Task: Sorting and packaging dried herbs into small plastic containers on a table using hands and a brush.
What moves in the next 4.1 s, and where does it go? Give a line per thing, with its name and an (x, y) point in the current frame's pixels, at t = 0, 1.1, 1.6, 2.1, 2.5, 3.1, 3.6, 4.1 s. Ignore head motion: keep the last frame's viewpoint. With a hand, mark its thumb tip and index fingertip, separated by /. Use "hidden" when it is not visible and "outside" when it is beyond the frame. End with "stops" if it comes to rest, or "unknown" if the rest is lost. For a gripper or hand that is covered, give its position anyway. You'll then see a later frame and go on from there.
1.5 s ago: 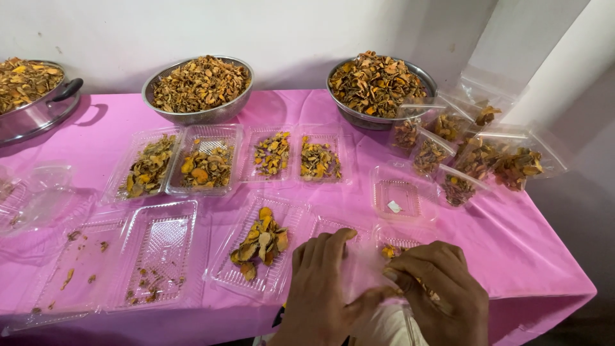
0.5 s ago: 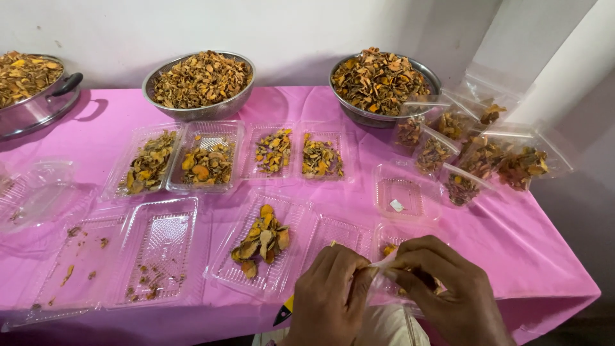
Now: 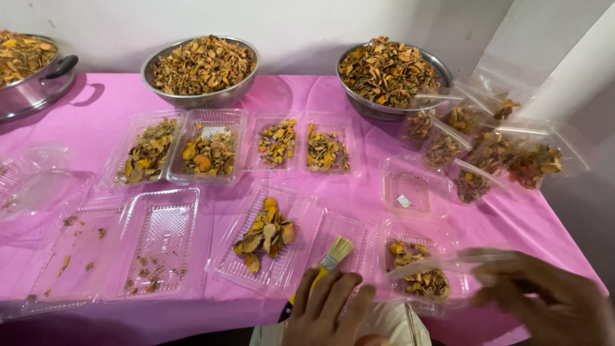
small clear zip bag: (447, 274) (404, 341) (405, 340) (385, 323) (382, 302) (384, 290) (398, 282) (402, 275)
dried herb pieces: (419, 270) (419, 270) (419, 270) (419, 270) (419, 270) (422, 263) (436, 261) (437, 262)
right hand: (481, 296)/(469, 273) (426, 344)/(412, 342) outside/(393, 343) (447, 319)/(420, 289) (430, 286)/(399, 257) (436, 261)/(421, 244) (447, 267)/(420, 245) (447, 267)/(418, 246)

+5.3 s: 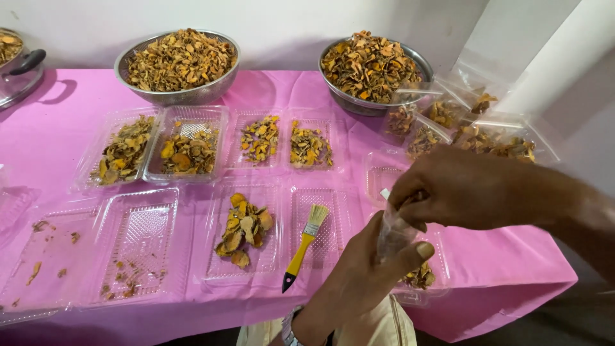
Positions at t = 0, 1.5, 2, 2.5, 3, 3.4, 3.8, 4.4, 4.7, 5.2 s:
small clear zip bag: (394, 235) (382, 225) (395, 216) (373, 210) (372, 215) (391, 238) (371, 233) (394, 247) (393, 254) (374, 258)
dried herb pieces: (411, 202) (408, 267) (408, 267) (391, 261) (403, 245) (441, 204) (399, 247) (412, 243) (417, 263) (417, 263)
left hand: (427, 244)/(419, 232) (400, 226)/(407, 238) (420, 216)/(404, 220) (393, 217)/(395, 207) (393, 223)/(396, 202) (411, 245)/(412, 218) (393, 242)/(384, 206) (413, 262)/(401, 216) (415, 273)/(408, 223) (402, 276)/(391, 248)
right hand: (402, 216)/(412, 235) (402, 205)/(384, 197) (442, 200)/(428, 186) (394, 277)/(379, 248) (411, 236)/(402, 226) (452, 211)/(441, 191) (405, 244)/(395, 232) (412, 256)/(412, 238) (410, 276)/(396, 256) (411, 289)/(387, 262)

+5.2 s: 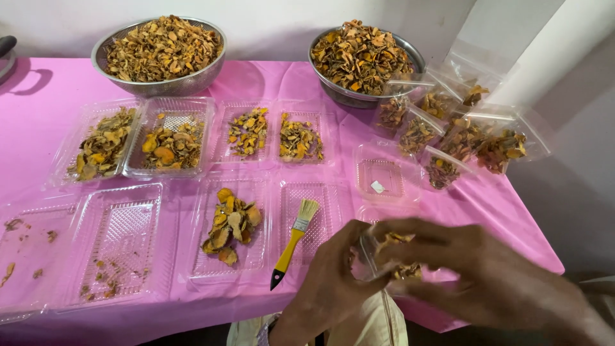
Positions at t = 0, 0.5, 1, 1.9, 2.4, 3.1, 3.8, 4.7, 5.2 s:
small clear zip bag: (365, 256) (361, 248) (362, 246) (385, 246) (373, 239) (377, 242) (375, 242) (382, 241) (378, 236)
dried herb pieces: (404, 264) (394, 257) (394, 246) (400, 255) (403, 260) (405, 252) (406, 253) (400, 219) (408, 265)
left hand: (394, 274)/(382, 245) (384, 268)/(371, 227) (384, 264)/(373, 231) (407, 268)/(395, 234) (398, 257)/(383, 223) (402, 256)/(386, 224) (401, 254)/(387, 230) (412, 257)/(396, 231) (407, 249)/(390, 225)
right hand: (403, 288)/(378, 260) (386, 258)/(374, 224) (393, 241)/(386, 230) (420, 265)/(390, 236) (398, 273)/(382, 242) (401, 274)/(396, 246) (396, 246)/(384, 236) (395, 230)/(395, 212) (415, 217)/(409, 205)

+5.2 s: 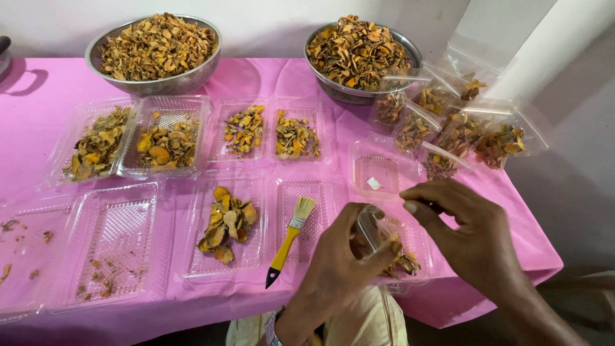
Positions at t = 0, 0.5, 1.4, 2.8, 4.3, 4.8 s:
small clear zip bag: (371, 233) (341, 214) (353, 231) (354, 222) (381, 224) (363, 221)
dried herb pieces: (402, 261) (378, 248) (404, 204) (381, 258) (397, 261) (391, 250)
left hand: (400, 246)/(384, 222) (371, 223)/(357, 201) (384, 245)/(368, 221) (384, 232)/(367, 204) (401, 235)/(382, 211) (390, 232)/(370, 201)
right hand: (409, 213)/(403, 201) (374, 256)/(370, 225) (401, 218)/(394, 199) (373, 248)/(373, 229) (403, 198)/(394, 186) (395, 256)/(391, 236)

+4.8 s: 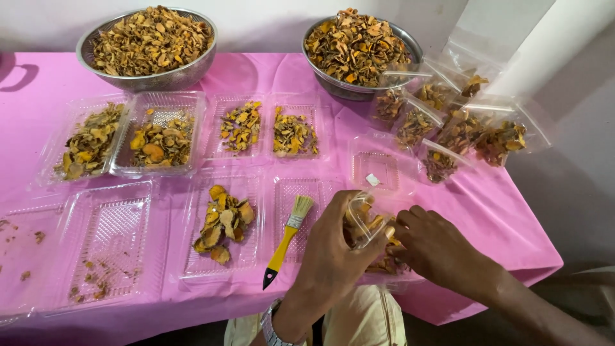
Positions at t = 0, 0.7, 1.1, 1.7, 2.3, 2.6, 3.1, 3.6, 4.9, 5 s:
small clear zip bag: (363, 222) (376, 229) (380, 232) (375, 232) (370, 237) (370, 237) (354, 234) (352, 232) (368, 237) (365, 237)
dried herb pieces: (391, 250) (418, 201) (387, 215) (378, 221) (385, 236) (389, 244) (395, 257) (393, 255) (378, 217) (373, 219)
left hand: (391, 233)/(371, 201) (400, 243)/(380, 214) (401, 242)/(385, 216) (404, 249)/(386, 217) (393, 253)/(388, 221) (405, 263)/(387, 223) (387, 247)/(372, 209) (381, 245)/(366, 209) (399, 245)/(381, 227) (398, 246)/(380, 222)
right hand: (395, 255)/(391, 236) (416, 213)/(412, 204) (394, 230)/(385, 212) (402, 226)/(387, 220) (368, 286)/(370, 263) (391, 268)/(371, 233) (420, 253)/(403, 218) (389, 270)/(391, 254) (381, 231)/(377, 212) (383, 225)/(379, 211)

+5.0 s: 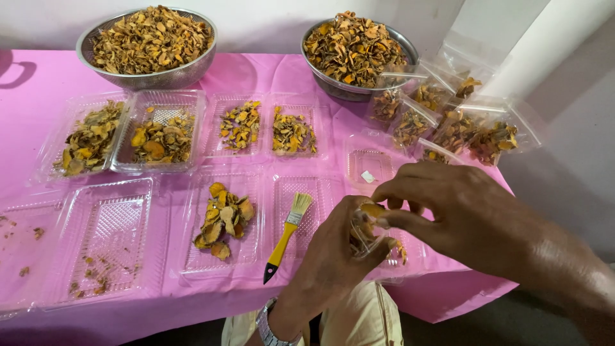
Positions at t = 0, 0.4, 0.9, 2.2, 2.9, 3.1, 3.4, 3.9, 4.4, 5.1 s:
small clear zip bag: (364, 233) (365, 232) (368, 232) (341, 227) (358, 231) (358, 231) (357, 232) (359, 235) (342, 232) (346, 233)
dried herb pieces: (374, 211) (375, 213) (388, 203) (376, 247) (379, 195) (364, 212) (362, 229) (349, 229) (339, 229) (343, 229)
left hand: (396, 241)/(379, 218) (396, 241)/(379, 211) (398, 243)/(380, 208) (366, 233)/(350, 201) (386, 243)/(368, 212) (390, 244)/(370, 213) (386, 242)/(368, 211) (391, 250)/(370, 208) (371, 238)/(353, 205) (373, 239)/(355, 209)
right hand: (382, 220)/(378, 206) (391, 222)/(377, 210) (399, 212)/(389, 203) (359, 256)/(350, 242) (382, 206)/(377, 200) (374, 217)/(365, 204) (375, 229)/(361, 224) (383, 254)/(367, 242) (404, 231)/(391, 211) (394, 241)/(383, 221)

